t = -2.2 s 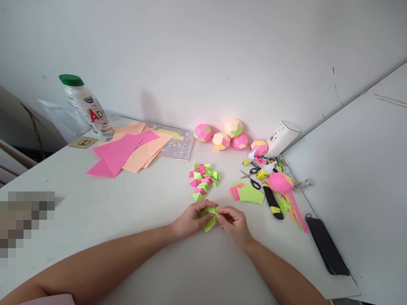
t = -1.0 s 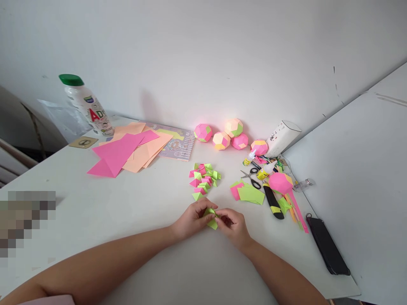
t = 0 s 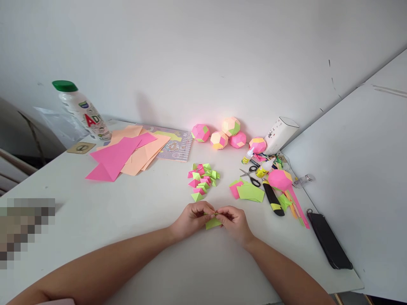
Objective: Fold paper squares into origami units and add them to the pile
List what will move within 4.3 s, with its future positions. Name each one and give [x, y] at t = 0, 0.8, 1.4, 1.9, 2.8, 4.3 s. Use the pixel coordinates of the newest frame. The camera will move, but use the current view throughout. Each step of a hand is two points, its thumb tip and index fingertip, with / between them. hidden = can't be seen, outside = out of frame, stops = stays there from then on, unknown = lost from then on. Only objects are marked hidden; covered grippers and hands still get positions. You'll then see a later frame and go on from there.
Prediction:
green paper origami unit: [213, 222] [212, 223] [215, 224] [215, 225] [215, 212] [214, 217]
left hand: [215, 215]/[214, 219] [215, 216]/[213, 220] [216, 218]/[204, 222] [215, 214]/[206, 213] [215, 211]/[213, 201] [217, 217]/[215, 211]
right hand: [217, 215]/[216, 215] [217, 217]/[217, 220] [218, 217]/[219, 221] [217, 219]/[221, 223] [221, 211]/[219, 215] [219, 215]/[216, 211]

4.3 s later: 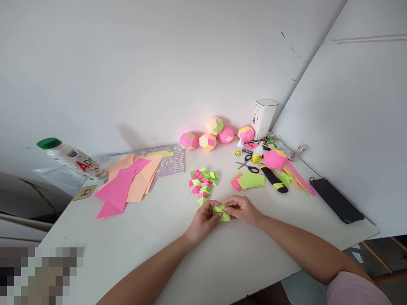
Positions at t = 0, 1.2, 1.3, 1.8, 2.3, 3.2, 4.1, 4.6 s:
green paper origami unit: [221, 213] [219, 212] [219, 212] [223, 218] [222, 202] [217, 209] [218, 210] [217, 212]
left hand: [223, 212]/[220, 207] [222, 210]/[221, 214] [222, 211]/[221, 215] [222, 213]/[218, 218] [217, 206]/[218, 224] [217, 205]/[218, 217] [222, 210]/[220, 219] [218, 205]/[218, 213]
right hand: [225, 209]/[222, 207] [224, 212]/[222, 212] [224, 212]/[223, 213] [224, 213]/[227, 216] [229, 203]/[230, 206] [224, 216]/[223, 215] [225, 214]/[224, 215] [228, 219]/[221, 217]

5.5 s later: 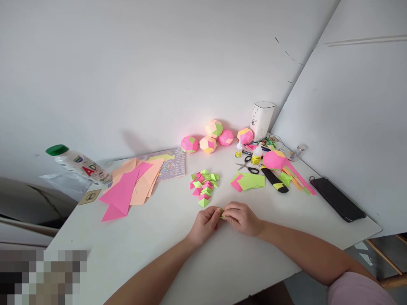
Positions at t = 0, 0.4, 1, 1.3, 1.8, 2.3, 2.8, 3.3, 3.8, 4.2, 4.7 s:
left hand: [222, 209]/[224, 218] [222, 211]/[228, 213] [224, 213]/[223, 218] [223, 213]/[222, 220] [224, 215]/[220, 221] [222, 211]/[217, 217] [218, 206]/[222, 215] [218, 207]/[223, 205] [222, 215]/[224, 200] [223, 214]/[223, 200] [223, 217]/[225, 204]
right hand: [225, 215]/[222, 219] [224, 212]/[227, 212] [226, 210]/[228, 213] [226, 208]/[229, 213] [227, 218]/[230, 218] [227, 215]/[231, 215] [226, 212]/[229, 211] [224, 216]/[222, 218] [225, 212]/[223, 213] [224, 216]/[225, 211] [229, 218]/[230, 218]

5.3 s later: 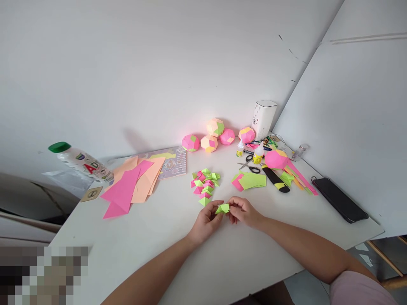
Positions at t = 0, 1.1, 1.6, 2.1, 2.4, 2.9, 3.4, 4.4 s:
left hand: [224, 213]/[224, 204] [222, 209]/[225, 204] [222, 210]/[224, 201] [222, 212]/[225, 204] [223, 212]/[225, 203] [224, 214]/[226, 204] [224, 214]/[226, 203] [218, 207]/[224, 203]
right hand: [229, 209]/[228, 211] [227, 216]/[223, 216] [226, 212]/[222, 212] [225, 216]/[224, 218] [224, 215]/[225, 217] [227, 212]/[228, 213] [226, 216]/[225, 214] [228, 210]/[224, 209]

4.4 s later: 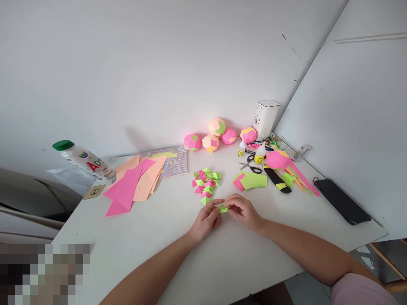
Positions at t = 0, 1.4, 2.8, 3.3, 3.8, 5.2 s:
green paper origami unit: [223, 208] [218, 186] hidden hidden hidden hidden
green paper square: [257, 181] [257, 181] [249, 181] [252, 180] [230, 192] [222, 183]
pile of pink and green origami units: [206, 185] [206, 178] [205, 172] stops
left hand: [219, 207]/[225, 202] [220, 211]/[217, 190] [217, 201]/[221, 191] [224, 203]/[228, 197] [228, 186]/[227, 186] [222, 185]/[226, 190]
right hand: [229, 210]/[225, 208] [221, 185]/[220, 186] [244, 183]/[241, 177] [246, 176]/[245, 178] [229, 179]/[228, 182] [228, 187]/[232, 195]

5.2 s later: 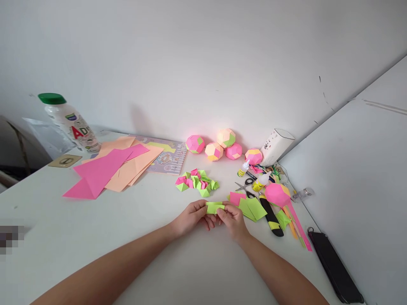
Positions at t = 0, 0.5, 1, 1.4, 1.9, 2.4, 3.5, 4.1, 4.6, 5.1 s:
left hand: [212, 206]/[215, 213] [213, 207]/[216, 205] [212, 206]/[213, 206] [205, 197]/[210, 198] [213, 206]/[208, 211] [212, 204]/[205, 211] [217, 214]/[216, 211] [217, 214]/[216, 213] [214, 211]/[213, 209] [215, 212]/[214, 211]
right hand: [218, 210]/[220, 221] [218, 212]/[215, 210] [218, 209]/[219, 212] [221, 210]/[222, 209] [213, 220]/[215, 216] [210, 223]/[209, 219] [218, 210]/[216, 209] [217, 210]/[217, 208] [218, 208]/[218, 215] [218, 208]/[218, 216]

